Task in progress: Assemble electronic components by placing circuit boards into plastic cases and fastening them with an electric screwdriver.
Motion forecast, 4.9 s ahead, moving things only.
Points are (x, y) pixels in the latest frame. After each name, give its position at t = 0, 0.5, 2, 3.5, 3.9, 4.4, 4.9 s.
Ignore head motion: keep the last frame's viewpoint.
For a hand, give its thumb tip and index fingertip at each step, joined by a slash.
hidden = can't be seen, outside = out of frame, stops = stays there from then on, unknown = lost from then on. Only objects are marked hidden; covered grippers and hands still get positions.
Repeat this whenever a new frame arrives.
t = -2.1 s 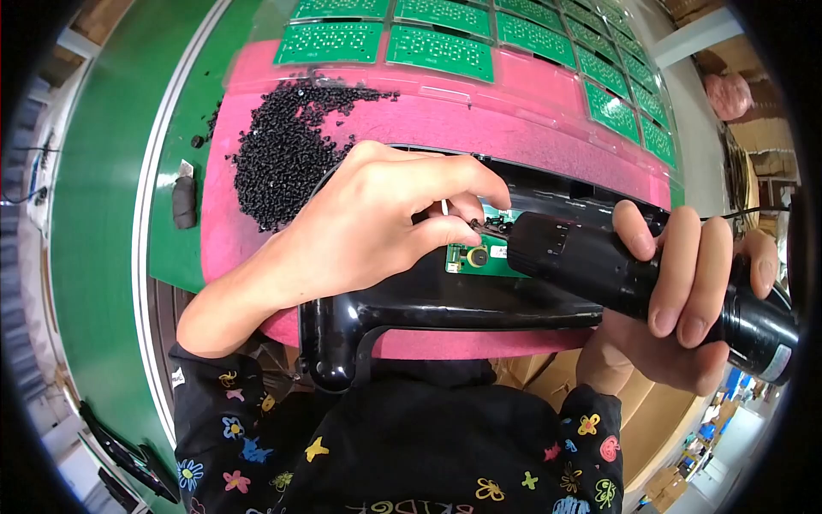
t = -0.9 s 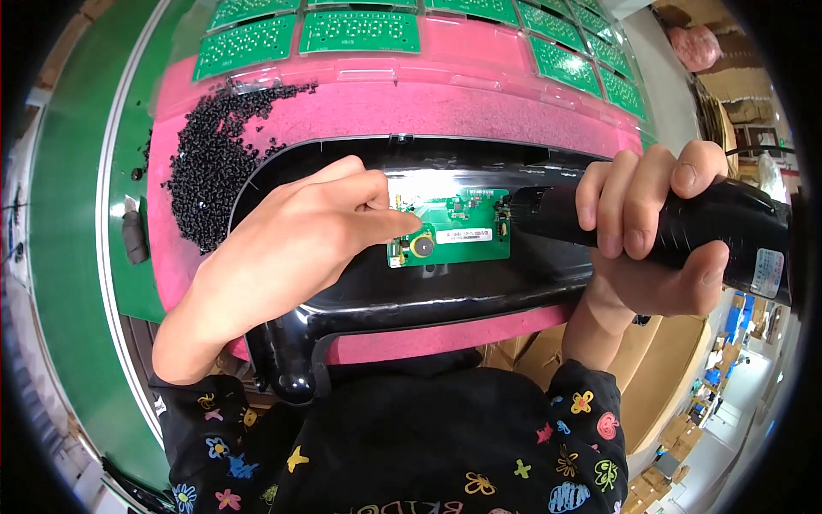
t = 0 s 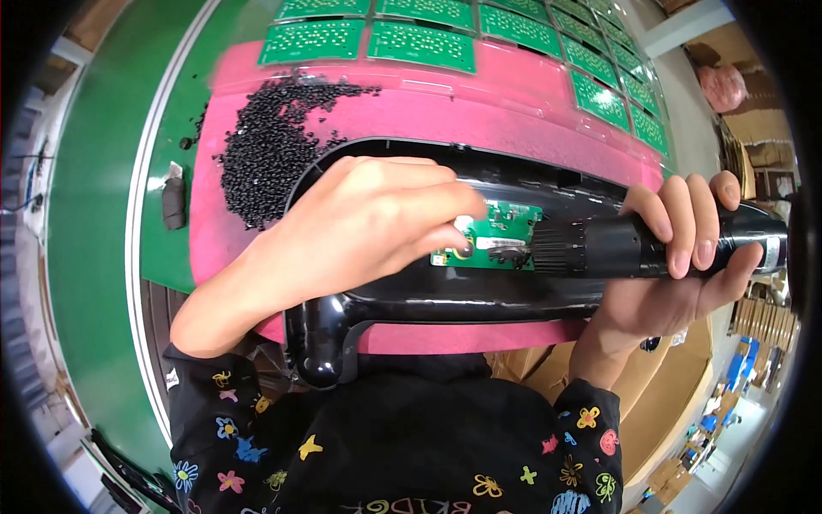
black electric screwdriver: (649, 245) (625, 231) (610, 251) (616, 289) (616, 285) (573, 288) (573, 293)
left hand: (452, 232)/(463, 209) (465, 260)/(479, 213) (441, 177)/(433, 161) (449, 277)/(446, 242) (450, 248)/(444, 224) (446, 176)/(413, 189) (446, 212)/(441, 196)
right hand: (758, 262)/(735, 202) (738, 246)/(706, 181) (656, 331)/(678, 199) (709, 404)/(742, 294) (683, 395)/(707, 254) (541, 402)/(589, 262) (513, 397)/(553, 231)

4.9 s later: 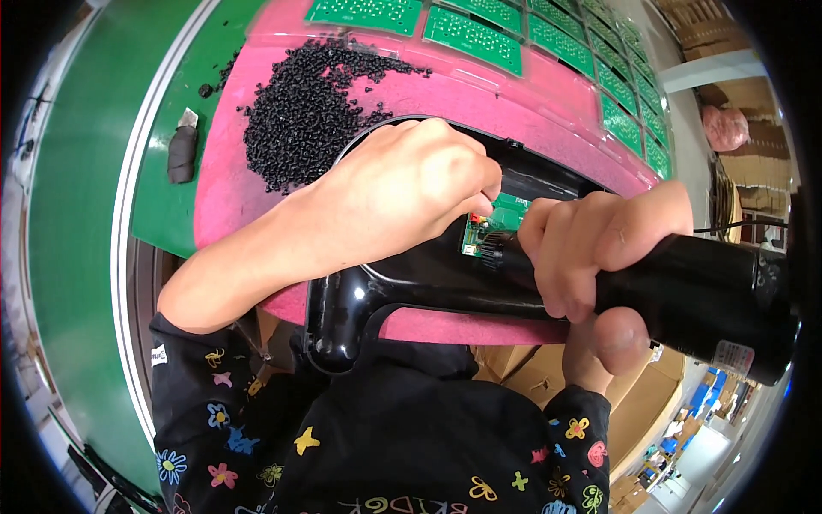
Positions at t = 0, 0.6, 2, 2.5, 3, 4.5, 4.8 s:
black electric screwdriver: (649, 283) (646, 292) (665, 297) (670, 294) (672, 265) (633, 186) (633, 186)
glossy black plastic case: (462, 267) (462, 267) (462, 267) (462, 267) (478, 272) hidden hidden
clear bubble wrap sheet: hidden hidden hidden hidden hidden (587, 365) (595, 381)
left hand: (484, 204)/(481, 188) (483, 250)/(480, 220) (460, 138)/(494, 118) (450, 122)/(473, 112) (450, 163)/(465, 134) (28, 239)/(33, 229) (49, 206)/(52, 197)
right hand: (608, 366)/(625, 233) (717, 389)/(741, 312) (677, 366)/(697, 297) (671, 343)/(684, 273) (720, 282)/(707, 237) (612, 373)/(612, 374) (649, 390)/(641, 396)

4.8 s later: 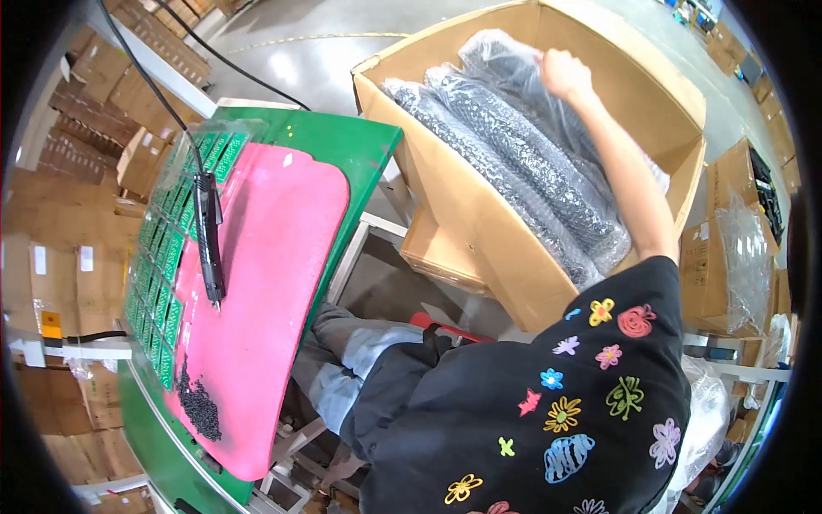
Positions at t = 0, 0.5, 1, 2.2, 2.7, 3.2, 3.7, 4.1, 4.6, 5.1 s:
clear bubble wrap sheet: (527, 141) (537, 120) (484, 82) (497, 105) (546, 91) (519, 98) hidden (774, 227) (646, 450) (636, 433)
left hand: outside (179, 453)/(178, 450) (262, 403)/(264, 397) (313, 386)/(312, 379) (520, 250)/(520, 211) (521, 254)/(517, 217) (520, 249)/(519, 215) (498, 241)/(502, 211) (473, 214)/(488, 193) (451, 203)/(465, 192)
right hand: (534, 56)/(550, 64) (499, 149)/(520, 111) (529, 3)/outside (545, 105)/(550, 89) (562, 72)/(580, 50) (574, 96)/(583, 73) unknown

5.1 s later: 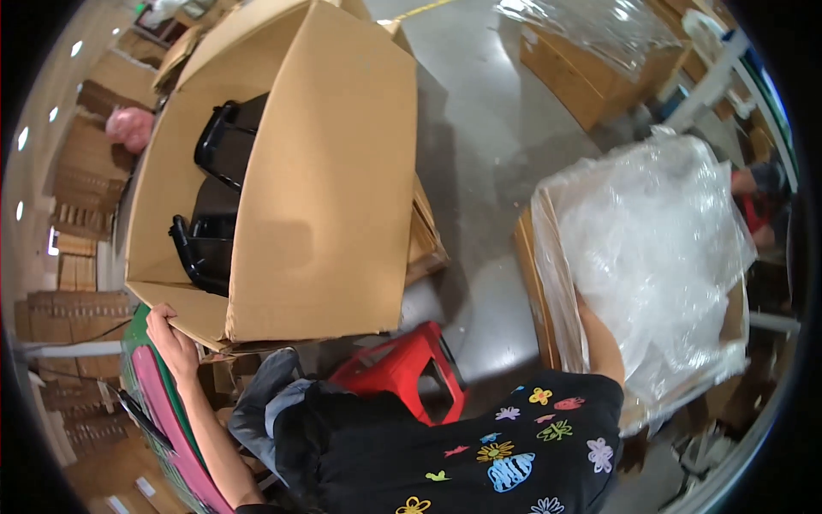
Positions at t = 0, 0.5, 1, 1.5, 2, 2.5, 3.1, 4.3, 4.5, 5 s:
glossy black plastic case: (257, 139) (257, 139) (257, 139) (216, 100) (178, 61) (205, 422) (201, 460) (203, 471) stops
green circuit board: hidden hidden hidden (157, 459) (157, 459) (157, 459) (157, 459) (174, 488) (182, 490) (190, 475)
clear bubble wrap sheet: (649, 263) (621, 216) (621, 216) hidden hidden hidden hidden hidden hidden hidden
left hand: (173, 324)/(170, 311) (186, 329)/(172, 316) (211, 379)/(177, 347) (199, 468)/(184, 478) outside (185, 482)/(181, 478) (198, 490)/(202, 495) (197, 505)/(174, 503) (208, 506)/(185, 496) (217, 495)/(197, 485)
right hand: (556, 296)/(553, 284) (547, 214)/(536, 209) (478, 108)/(477, 105) (204, 231)/(196, 224) (122, 80)/(135, 68) (162, 402)/(167, 395) (164, 436)/(158, 433) (160, 473)/(147, 468) (179, 469)/(162, 461) (187, 450)/(171, 451)

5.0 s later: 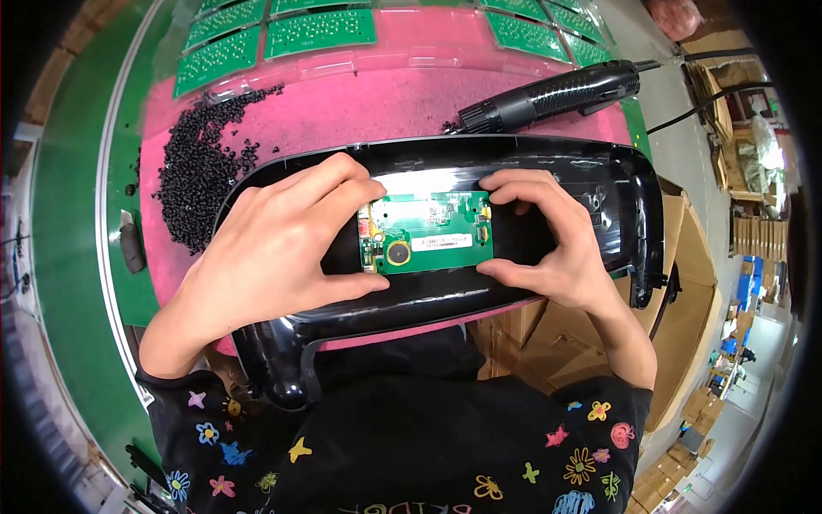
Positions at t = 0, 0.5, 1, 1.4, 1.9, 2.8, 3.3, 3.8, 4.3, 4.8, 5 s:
black electric screwdriver: (550, 96) (550, 96) (550, 96) (550, 96) (550, 96) (553, 32) (562, 99) (600, 209) (598, 272) (643, 226) (635, 218)
left hand: (357, 278)/(371, 194) (365, 277)/(374, 193) (363, 277)/(373, 193) (365, 278)/(374, 194) (365, 273)/(373, 195) (262, 154)/(264, 134) (314, 168)/(323, 149) (337, 197)/(343, 178) (343, 200)/(366, 183) (349, 229)/(379, 204) (336, 235)/(378, 217)
right hand: (489, 263)/(500, 198) (488, 257)/(494, 189) (487, 258)/(493, 190) (490, 256)/(492, 191) (494, 255)/(494, 181) (576, 5)/outside (712, 73)/outside unknown

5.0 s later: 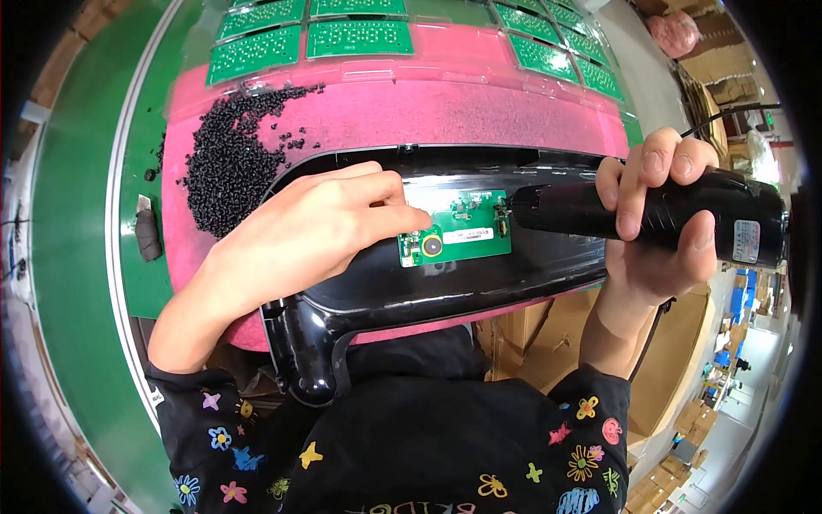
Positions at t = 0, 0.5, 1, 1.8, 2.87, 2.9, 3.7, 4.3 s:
black electric screwdriver: (649, 215) (626, 195) (627, 193) (599, 270) (542, 171) (543, 175) (570, 186) (628, 261)
left hand: (373, 232)/(417, 215) (361, 238)/(415, 219) (361, 232)/(412, 217) (411, 237)/(439, 205) (394, 190)/(403, 173) (394, 191)/(403, 174) (400, 207)/(399, 189) (415, 216)/(410, 204)
right hand: (704, 243)/(683, 157) (682, 211)/(652, 152) (671, 207)/(632, 133) (728, 404)/(759, 288) (516, 208)/(499, 97) (508, 222)/(488, 102) (547, 231)/(514, 139) (762, 381)/(780, 295)

